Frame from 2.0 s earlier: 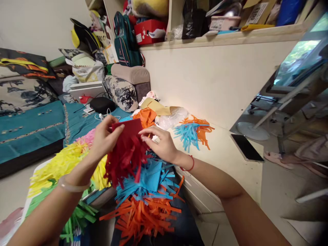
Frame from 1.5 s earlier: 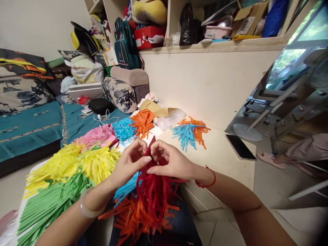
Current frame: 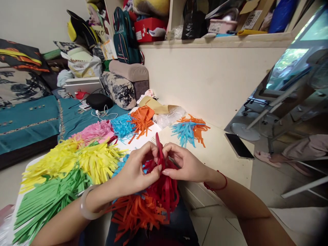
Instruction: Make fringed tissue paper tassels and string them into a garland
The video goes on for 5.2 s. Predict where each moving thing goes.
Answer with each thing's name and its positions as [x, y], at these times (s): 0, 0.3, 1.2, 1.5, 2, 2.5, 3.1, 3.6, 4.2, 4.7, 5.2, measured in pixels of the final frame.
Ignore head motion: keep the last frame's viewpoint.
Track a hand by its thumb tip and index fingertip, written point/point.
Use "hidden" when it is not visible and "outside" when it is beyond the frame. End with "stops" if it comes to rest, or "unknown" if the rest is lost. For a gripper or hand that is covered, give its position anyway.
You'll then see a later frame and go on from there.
stack of red fringed tissue sheets: [162, 182] [162, 182] [149, 172] [150, 174] [154, 181] stops
red fringed tissue tassel: hidden hidden hidden hidden [136, 136] [154, 120] [194, 151] [201, 164] [200, 162] [198, 162] [197, 162]
left hand: [160, 166]/[157, 161] [159, 165]/[160, 158] [132, 144]/[136, 137] [125, 143]/[136, 142] [127, 130]/[139, 128] [140, 108]/[150, 105] [181, 156]/[184, 154] [191, 173]/[190, 172] [192, 162]/[186, 166] [187, 160]/[185, 161] [184, 156]/[190, 154]
right hand: [163, 174]/[165, 160] [162, 169]/[165, 155] [152, 156]/[144, 153] [144, 164]/[138, 158] [144, 141]/[144, 134] [160, 128]/[159, 126] [216, 154]/[204, 141] [202, 179]/[194, 168] [204, 159]/[210, 166] [203, 160]/[210, 165] [203, 160]/[208, 164]

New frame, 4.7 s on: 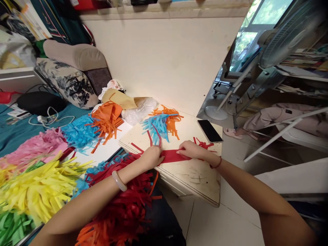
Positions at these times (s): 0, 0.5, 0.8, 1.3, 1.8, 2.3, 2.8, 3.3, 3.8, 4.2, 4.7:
left hand: [162, 156]/[160, 158] [159, 153]/[165, 149] [158, 155]/[167, 152] [170, 163]/[168, 157] [169, 157]/[167, 158] [163, 154]/[161, 157] [160, 151]/[159, 151] [167, 155]/[167, 155] [161, 152]/[161, 155] [161, 154]/[159, 155] [159, 151]/[158, 153]
right hand: [178, 153]/[185, 156] [178, 152]/[184, 155] [179, 151]/[185, 153] [175, 161]/[173, 160] [175, 160]/[173, 158] [180, 152]/[180, 154] [179, 149]/[181, 150] [175, 152]/[175, 153] [178, 152]/[176, 152] [181, 151]/[183, 153] [182, 149]/[183, 152]

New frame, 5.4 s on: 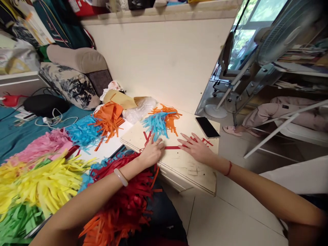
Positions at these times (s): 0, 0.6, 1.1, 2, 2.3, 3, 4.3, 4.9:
red fringed tissue tassel: [172, 148] [169, 148] [168, 149] [166, 147] [162, 147] [167, 146] [144, 150] [121, 157]
left hand: [162, 150]/[162, 151] [164, 148]/[163, 151] [159, 148]/[158, 151] [158, 149]/[162, 150] [158, 149]/[162, 149] [162, 146]/[163, 148] [132, 130]/[136, 128] [114, 132]/[119, 131]
right hand: [185, 150]/[178, 148] [173, 149]/[172, 149] [178, 146]/[180, 149] [177, 149]/[169, 149] [169, 151]/[162, 148] [170, 146]/[172, 148] [134, 139]/[134, 144] unknown

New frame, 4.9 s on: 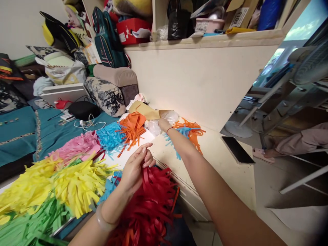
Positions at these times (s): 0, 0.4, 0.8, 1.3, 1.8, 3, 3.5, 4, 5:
stack of red fringed tissue sheets: [145, 204] [145, 204] [145, 204] [145, 204] [145, 204] [145, 204] [145, 204] [140, 209] [142, 213]
red fringed tissue tassel: [152, 175] [153, 178] [164, 176] [177, 199] [185, 207] [178, 158] [203, 153] stops
left hand: [149, 147]/[152, 147] [151, 147]/[154, 151] [168, 155]/[171, 159] [181, 176]/[189, 176] [186, 183]/[196, 183] [170, 152]/[165, 132] [120, 204]/[112, 209] [123, 211]/[119, 210] [122, 201]/[118, 196]

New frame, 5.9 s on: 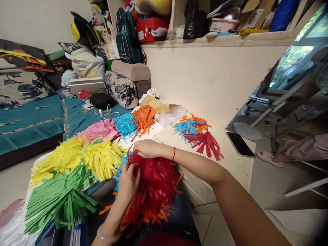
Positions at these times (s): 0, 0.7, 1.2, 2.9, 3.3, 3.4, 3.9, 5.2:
stack of red fringed tissue sheets: [153, 178] [149, 172] [151, 175] stops
red fringed tissue sheet: hidden [161, 131] [192, 127] [200, 161] [200, 160] [200, 161] [197, 159] [198, 157]
left hand: [139, 168]/[139, 165] [125, 169]/[123, 172] [184, 126]/[184, 112] [195, 167]/[196, 169] [193, 162]/[190, 167] [191, 158]/[187, 163] [187, 155]/[185, 156] [191, 158]/[189, 159]
right hand: [138, 152]/[136, 154] [172, 114]/[169, 117] [203, 114]/[198, 114] [208, 174]/[201, 160] [209, 162]/[210, 168] [208, 159]/[211, 166] [205, 158]/[210, 163] [207, 161]/[206, 164]

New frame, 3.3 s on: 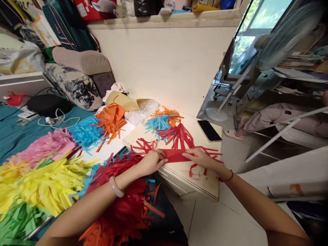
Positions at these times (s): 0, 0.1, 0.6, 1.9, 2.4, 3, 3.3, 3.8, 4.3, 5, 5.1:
left hand: [167, 160]/[165, 165] [165, 156]/[163, 162] [163, 152]/[161, 153] [166, 155]/[164, 156] [163, 150]/[161, 152] [169, 155]/[169, 153] [172, 154]/[170, 152] [165, 156]/[165, 158] [160, 153]/[158, 156] [165, 157]/[166, 159] [166, 156]/[165, 159]
right hand: [183, 156]/[185, 161] [182, 153]/[186, 158] [180, 151]/[186, 155] [182, 154]/[182, 157] [182, 149]/[185, 152] [174, 154]/[177, 153] [173, 153]/[174, 151] [180, 156]/[180, 157] [182, 152]/[184, 156] [186, 158]/[179, 155] [182, 158]/[177, 154]

